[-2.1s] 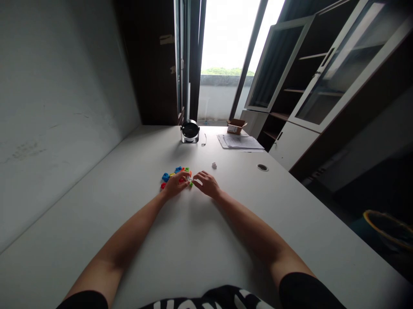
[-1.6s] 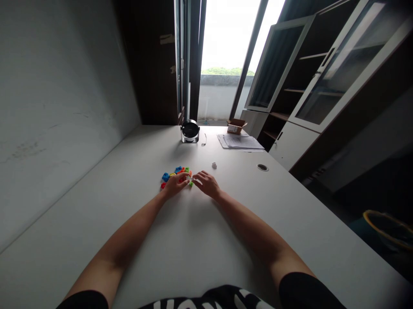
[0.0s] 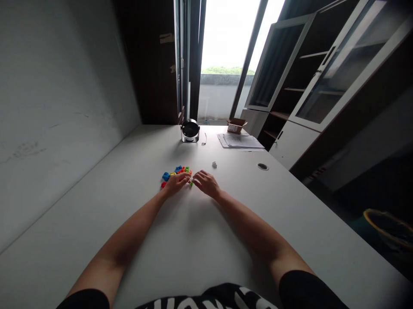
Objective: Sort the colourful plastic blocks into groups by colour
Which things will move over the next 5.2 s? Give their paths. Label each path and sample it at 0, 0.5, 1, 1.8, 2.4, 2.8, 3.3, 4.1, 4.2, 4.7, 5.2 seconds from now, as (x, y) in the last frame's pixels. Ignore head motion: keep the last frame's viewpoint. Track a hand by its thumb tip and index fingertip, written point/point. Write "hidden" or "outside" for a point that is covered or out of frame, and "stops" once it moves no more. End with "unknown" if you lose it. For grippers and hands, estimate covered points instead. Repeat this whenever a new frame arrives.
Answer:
white plastic bolt block: (191, 179) (191, 178) (191, 179) (191, 179) (192, 178) (191, 179) (190, 179) (191, 179) (191, 179) (190, 179) (206, 164)
right hand: (193, 182)/(193, 181) (192, 182)/(191, 178) (193, 182)/(193, 181) (193, 182)/(193, 180) (194, 181)/(194, 179) (194, 182)/(193, 179) (193, 181)/(193, 179) (196, 180)/(193, 178) (196, 180)/(193, 179) (194, 180)/(192, 179) (212, 167)/(210, 165)

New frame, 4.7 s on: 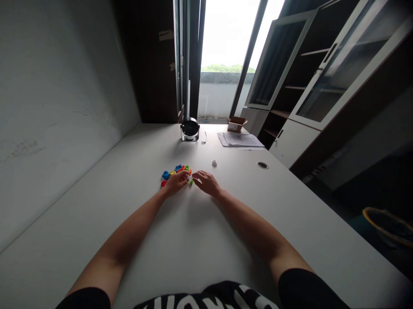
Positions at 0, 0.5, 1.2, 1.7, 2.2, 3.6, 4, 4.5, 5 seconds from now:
white plastic bolt block: (190, 178) (206, 162) (220, 164) (219, 161) (216, 160) hidden hidden hidden hidden
right hand: (194, 179)/(192, 178) (212, 165)/(210, 164) (222, 166)/(224, 166) (219, 162)/(221, 164) (216, 161)/(218, 163) (209, 163)/(209, 158) (209, 162)/(209, 158) (208, 161)/(210, 156) (207, 166)/(208, 156)

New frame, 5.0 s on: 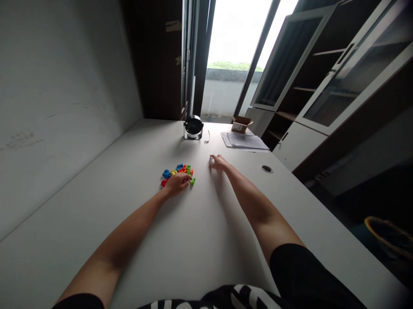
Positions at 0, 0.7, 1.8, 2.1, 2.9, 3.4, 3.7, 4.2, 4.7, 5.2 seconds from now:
left hand: (190, 182)/(192, 181) (190, 182)/(192, 181) (189, 182)/(192, 181) (190, 182)/(192, 181) (188, 180)/(191, 179) (194, 186)/(198, 184) (195, 186)/(199, 184) (197, 188)/(201, 185) (197, 187)/(201, 185) (193, 182)/(193, 182)
right hand: (210, 166)/(211, 156) (211, 161)/(216, 159) (215, 165)/(213, 159) (215, 165)/(213, 161) (214, 165)/(213, 160) (213, 164)/(212, 162) (212, 165)/(211, 162) (211, 165)/(211, 161) (212, 165)/(211, 162) (199, 170)/(192, 165)

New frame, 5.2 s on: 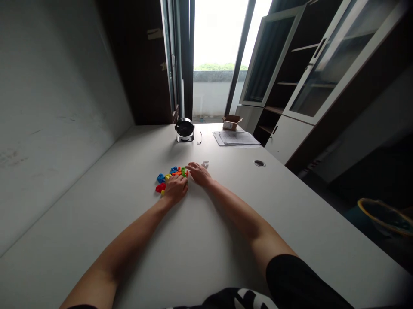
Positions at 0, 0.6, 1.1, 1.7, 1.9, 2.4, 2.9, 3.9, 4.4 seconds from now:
green plastic nut block: (184, 170) (184, 172) (192, 175) (198, 177) (203, 179) (198, 182) stops
left hand: (187, 185)/(187, 185) (187, 186)/(187, 186) (186, 186)/(187, 187) (194, 181)/(196, 180) (199, 179)/(199, 177) (198, 183)/(197, 180) stops
right hand: (192, 172)/(185, 168) (189, 174)/(183, 170) (196, 177)/(194, 176) (202, 182)/(201, 182) (203, 183)/(202, 179) (199, 184)/(198, 182) stops

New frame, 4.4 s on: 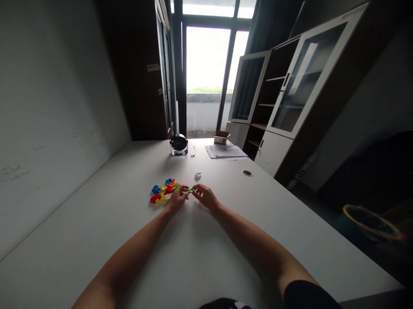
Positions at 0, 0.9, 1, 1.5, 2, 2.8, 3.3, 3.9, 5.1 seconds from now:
green plastic bolt block: (190, 191) (212, 177) (212, 177) (210, 177) (208, 175) stops
green plastic nut block: (192, 191) (214, 177) (213, 177) (211, 176) (208, 175) stops
green plastic block: (176, 186) (176, 186) (176, 186) (176, 186) (176, 186) (177, 188) (179, 190) (180, 191) (185, 191)
left hand: (190, 192)/(190, 188) (190, 197)/(192, 196) (191, 198)/(193, 197) (192, 201)/(195, 201) (193, 201)/(195, 201) (178, 191)/(179, 183) (180, 192)/(181, 188) (181, 193)/(180, 188) (187, 193)/(187, 188)
right hand: (193, 192)/(192, 192) (218, 178)/(215, 174) (219, 177)/(216, 174) (213, 179)/(211, 177) (208, 181)/(208, 175) (210, 180)/(210, 174) (206, 180)/(204, 179) (192, 190)/(190, 190) (189, 192)/(190, 193)

